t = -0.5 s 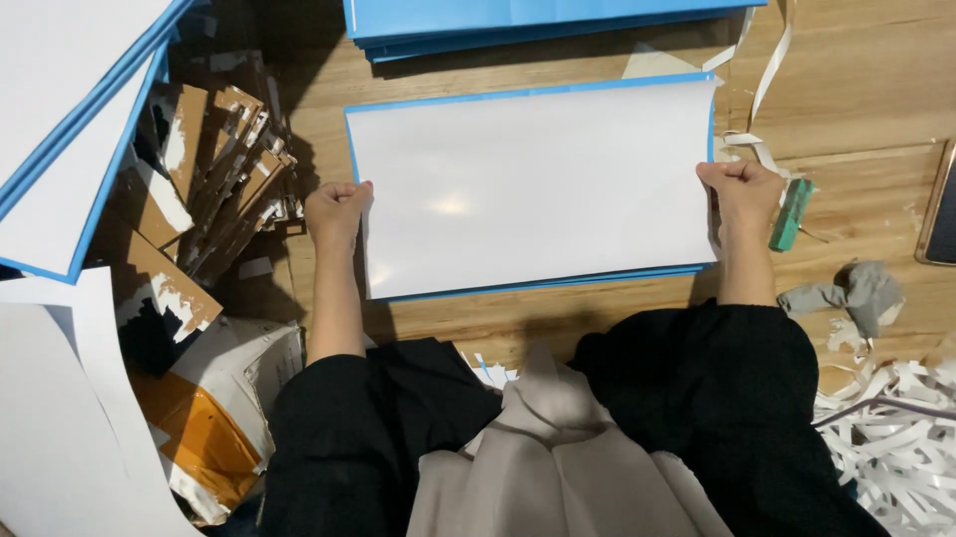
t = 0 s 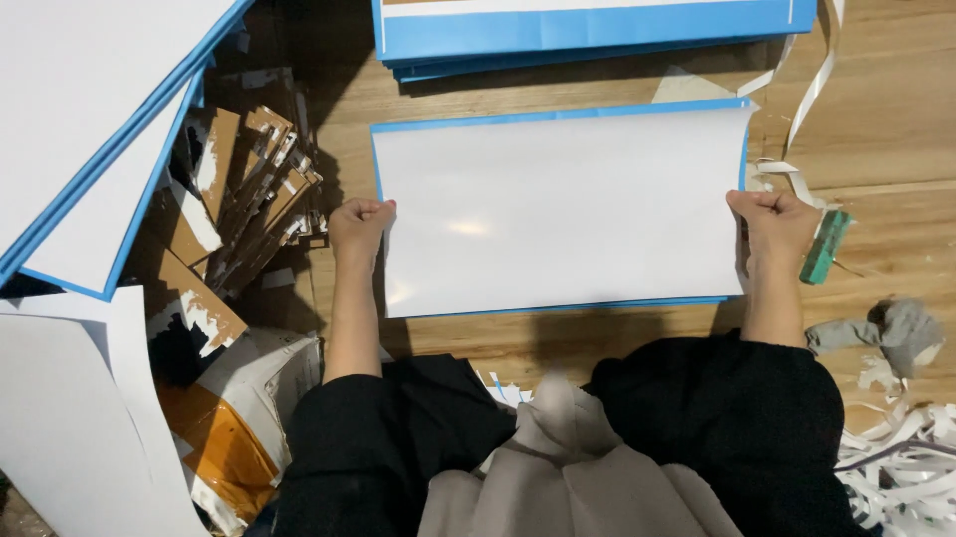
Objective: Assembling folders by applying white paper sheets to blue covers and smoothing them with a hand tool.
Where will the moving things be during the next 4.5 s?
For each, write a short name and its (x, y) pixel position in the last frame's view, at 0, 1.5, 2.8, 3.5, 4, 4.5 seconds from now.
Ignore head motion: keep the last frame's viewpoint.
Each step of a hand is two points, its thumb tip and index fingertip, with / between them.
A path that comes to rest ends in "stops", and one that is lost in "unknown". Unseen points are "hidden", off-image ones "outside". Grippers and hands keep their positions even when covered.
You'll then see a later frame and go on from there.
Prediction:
left hand: (391, 206)/(385, 215) (391, 200)/(382, 211) (416, 267)/(364, 224) (399, 298)/(376, 265) (395, 277)/(377, 257) (385, 162)/(376, 154)
right hand: (736, 198)/(750, 204) (740, 199)/(749, 198) (759, 190)/(761, 186) (541, 264)/(558, 212) (542, 261)/(562, 212) (682, 177)/(703, 151)

